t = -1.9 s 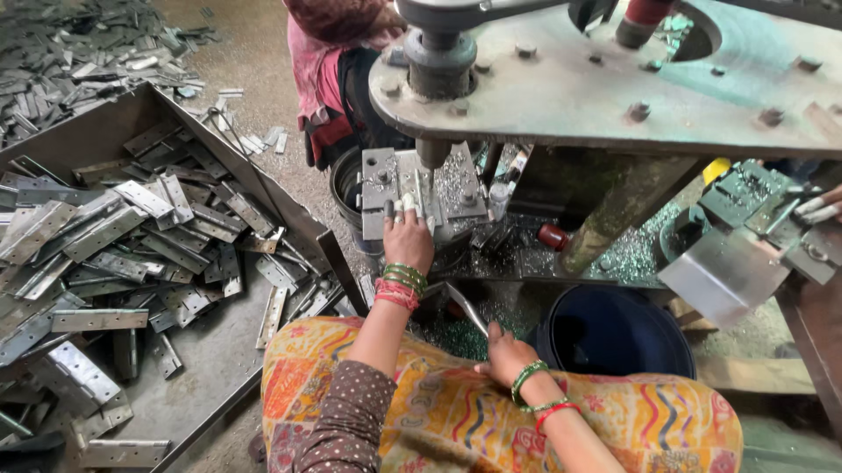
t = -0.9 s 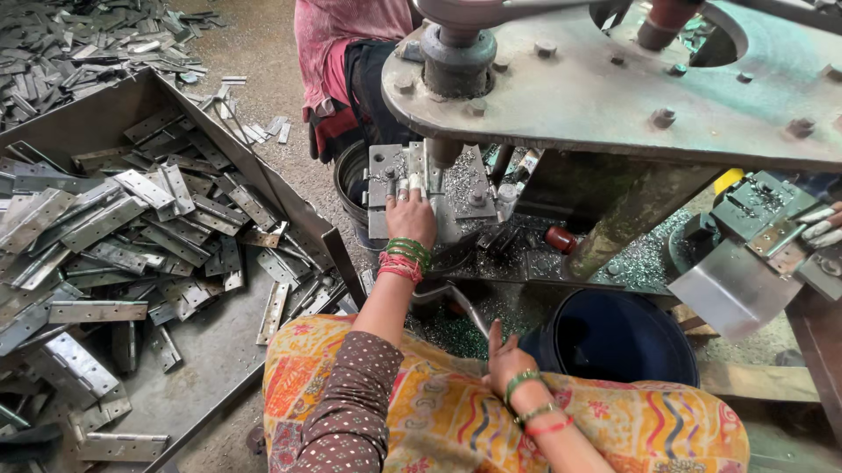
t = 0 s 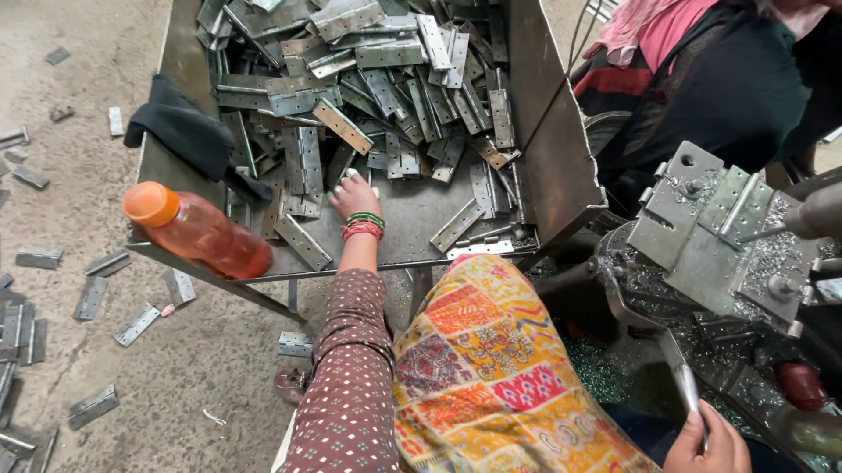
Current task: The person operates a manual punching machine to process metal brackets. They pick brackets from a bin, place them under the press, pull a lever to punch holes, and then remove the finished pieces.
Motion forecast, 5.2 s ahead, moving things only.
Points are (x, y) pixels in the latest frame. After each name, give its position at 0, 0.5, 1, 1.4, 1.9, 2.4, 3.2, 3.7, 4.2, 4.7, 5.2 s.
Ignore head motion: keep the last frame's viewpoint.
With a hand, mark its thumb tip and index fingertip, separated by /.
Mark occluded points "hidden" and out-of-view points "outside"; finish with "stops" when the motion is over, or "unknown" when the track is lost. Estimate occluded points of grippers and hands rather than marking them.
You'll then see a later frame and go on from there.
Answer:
bent metal lever handle: (682, 374) (677, 360) (692, 381) (699, 381) (698, 379) (686, 378) (679, 372) (684, 371) (676, 367) (662, 376) (650, 371)
steel hinge bracket: (737, 204) (737, 204) (737, 204) (737, 204) (737, 204) (742, 201) (747, 187) hidden hidden hidden hidden
steel hinge bracket: (342, 164) (374, 216) (493, 194) (716, 262) (724, 265) (720, 261) (720, 245) (725, 239) (724, 235) (729, 233) (741, 217)
left hand: (369, 186)/(355, 178) (366, 234)/(361, 224) (472, 213)/(480, 187) (692, 295)/(693, 277) (713, 305)/(700, 278) (691, 299)/(692, 274) (689, 279)/(690, 265) (690, 278)/(695, 256) (689, 276)/(686, 261) (697, 272)/(693, 255) (700, 272)/(696, 263)
right hand: (697, 416)/(703, 413) (692, 402)/(694, 398) (697, 409)/(707, 403) (695, 413)/(711, 405) (694, 412)/(710, 401) (667, 422)/(713, 403) (645, 423)/(704, 411) (652, 423)/(711, 410) (639, 419)/(703, 400) (625, 430)/(694, 406) (605, 431)/(674, 402)

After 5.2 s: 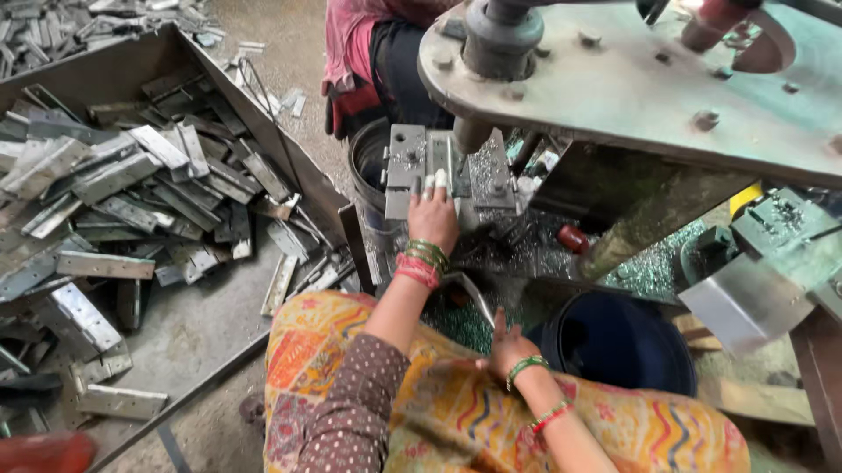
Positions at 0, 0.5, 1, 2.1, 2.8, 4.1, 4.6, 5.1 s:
bent metal lever handle: (479, 300) (480, 310) (496, 284) (493, 284) (491, 285) (487, 302) (489, 282) (488, 298)
steel hinge bracket: (449, 162) (453, 161) (453, 191) (452, 196) (452, 185) (456, 165) (453, 155) (445, 157)
left hand: (452, 212)/(449, 207) (448, 196)/(447, 192) (455, 243)/(452, 231) (456, 239)/(445, 217) (447, 219)/(444, 208) (459, 205)/(451, 198) (451, 198)/(446, 195) (439, 214)/(438, 210)
right hand: (478, 366)/(506, 310) (481, 373)/(507, 311) (497, 301)/(522, 271) (496, 303)/(511, 279) (494, 335)/(519, 307) (488, 362)/(519, 306) (493, 338)/(519, 290) (498, 336)/(510, 317)

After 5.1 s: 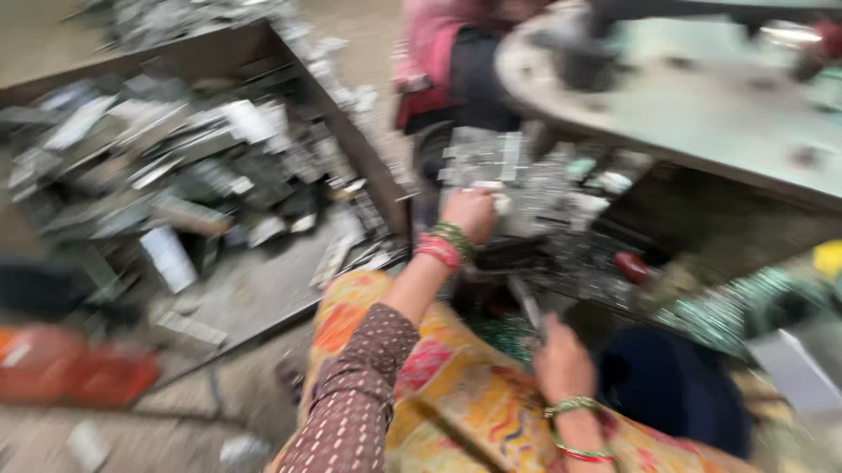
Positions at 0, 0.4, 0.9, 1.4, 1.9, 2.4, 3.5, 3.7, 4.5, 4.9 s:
bent metal lever handle: (528, 305) (528, 294) (541, 297) (523, 291) (526, 298) (529, 295) (519, 308) (531, 296) (519, 312) (528, 286)
steel hinge bracket: hidden (182, 255) (182, 255) (245, 278) (323, 218) (487, 208) (507, 195) (506, 188) (510, 167) (510, 162)
left hand: (493, 213)/(491, 210) (282, 237)/(271, 230) (254, 232)/(222, 235) (231, 299)/(228, 292) (296, 235)/(299, 224) (481, 245)/(488, 226) (500, 230)/(495, 212) (497, 217)/(495, 207) (502, 210)/(500, 201) (501, 200)/(498, 194)
right hand: (533, 345)/(548, 328) (543, 317)/(544, 310) (565, 320)/(565, 315) (543, 315)/(543, 309) (534, 319)/(540, 310) (537, 323)/(544, 312) (514, 373)/(546, 326) (526, 342)/(558, 310) (514, 381)/(547, 323) (522, 336)/(554, 294)

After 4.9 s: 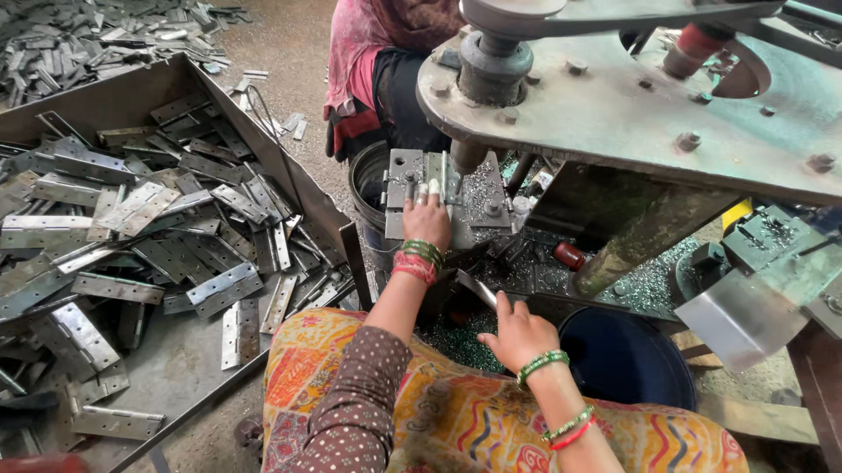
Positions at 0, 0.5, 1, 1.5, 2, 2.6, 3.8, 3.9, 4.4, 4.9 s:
bent metal lever handle: (482, 290) (485, 311) (480, 315) (494, 298) (491, 299) (493, 301) (486, 307) (491, 297) (488, 306) (486, 312)
steel hinge bracket: (443, 176) (444, 170) (449, 171) (454, 214) (452, 188) (450, 214) (454, 200) (452, 201) (452, 190) (455, 181)
left hand: (442, 213)/(440, 207) (440, 207)/(438, 204) (444, 207)/(441, 203) (451, 256)/(452, 243) (459, 215)/(451, 212) (457, 248)/(444, 225) (453, 239)/(446, 224) (449, 230)/(445, 219) (452, 227)/(445, 216) (455, 228)/(450, 224)
right hand: (484, 340)/(507, 294) (490, 351)/(508, 317) (486, 382)/(510, 326) (496, 327)/(513, 291) (494, 324)/(513, 291) (494, 327)/(508, 297) (492, 365)/(515, 316) (494, 342)/(517, 303) (492, 364)/(517, 310) (489, 376)/(513, 319)

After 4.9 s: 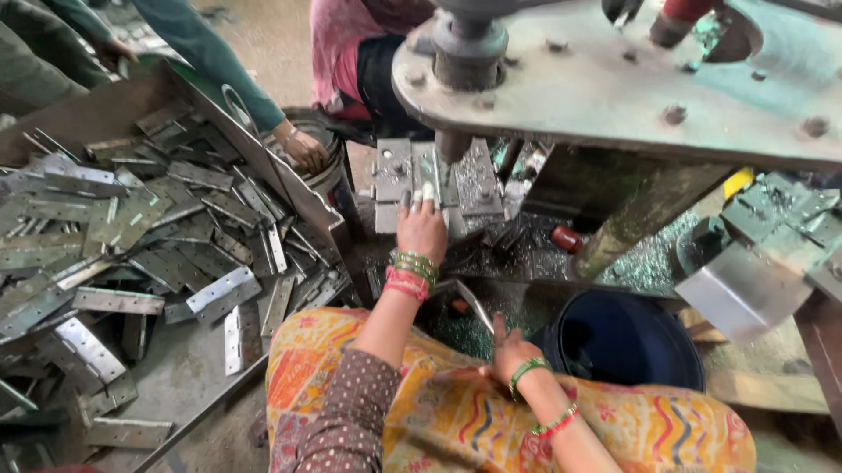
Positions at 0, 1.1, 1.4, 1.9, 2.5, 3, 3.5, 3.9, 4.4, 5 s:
bent metal lever handle: (476, 306) (466, 297) (467, 300) (470, 296) (464, 301) (472, 295) (468, 298) stops
steel hinge bracket: hidden (196, 317) (215, 316) (202, 314) (220, 302) (432, 212) (430, 228) stops
left hand: (438, 224)/(433, 220) (244, 314)/(236, 299) (243, 325)/(243, 319) (202, 325)/(198, 316) (208, 324)/(226, 305) (438, 251)/(440, 236) (449, 317)/(446, 299) (453, 323)/(453, 304) (460, 327)/(460, 311) (462, 336)/(460, 331)
right hand: (482, 370)/(503, 311) (478, 318)/(485, 307) (484, 321)/(488, 312) (484, 317)/(487, 308) (473, 326)/(479, 309) (480, 325)/(485, 304) (478, 324)/(483, 308) (481, 326)/(486, 312) stops

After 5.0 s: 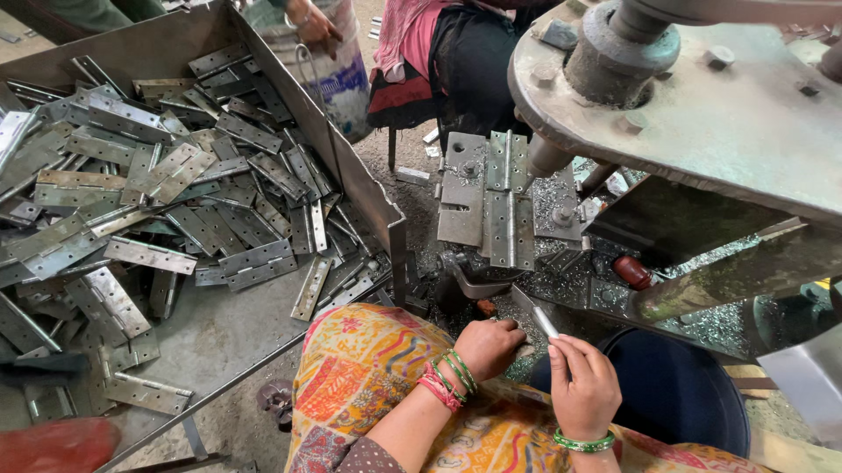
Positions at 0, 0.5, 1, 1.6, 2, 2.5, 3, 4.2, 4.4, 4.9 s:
bent metal lever handle: (538, 317) (539, 316) (540, 315) (539, 316) (537, 314) (537, 316) (537, 316) (534, 312) (522, 314) (522, 325)
steel hinge bracket: (508, 162) (508, 162) (508, 162) (508, 162) (508, 162) (508, 162) (508, 162) (505, 141) (510, 137) hidden
steel hinge bracket: (509, 230) (509, 230) (509, 230) (509, 230) (509, 230) (509, 230) (509, 230) (508, 215) stops
left hand: (518, 349)/(517, 342) (513, 345)/(515, 342) (510, 345)/(513, 341) (509, 343)/(515, 338) (508, 344)/(516, 336) (508, 344)/(515, 336) (525, 350)/(525, 340) (507, 265)/(497, 244) (510, 256)/(502, 238) (502, 255)/(495, 235)
right hand: (552, 345)/(555, 338) (554, 346)/(557, 339) (553, 345)/(556, 338) (553, 345)/(556, 338) (552, 346)/(556, 339) (551, 346)/(555, 339) (553, 347)/(556, 340) (541, 358)/(561, 323) (535, 377)/(561, 333) (527, 381)/(557, 340)

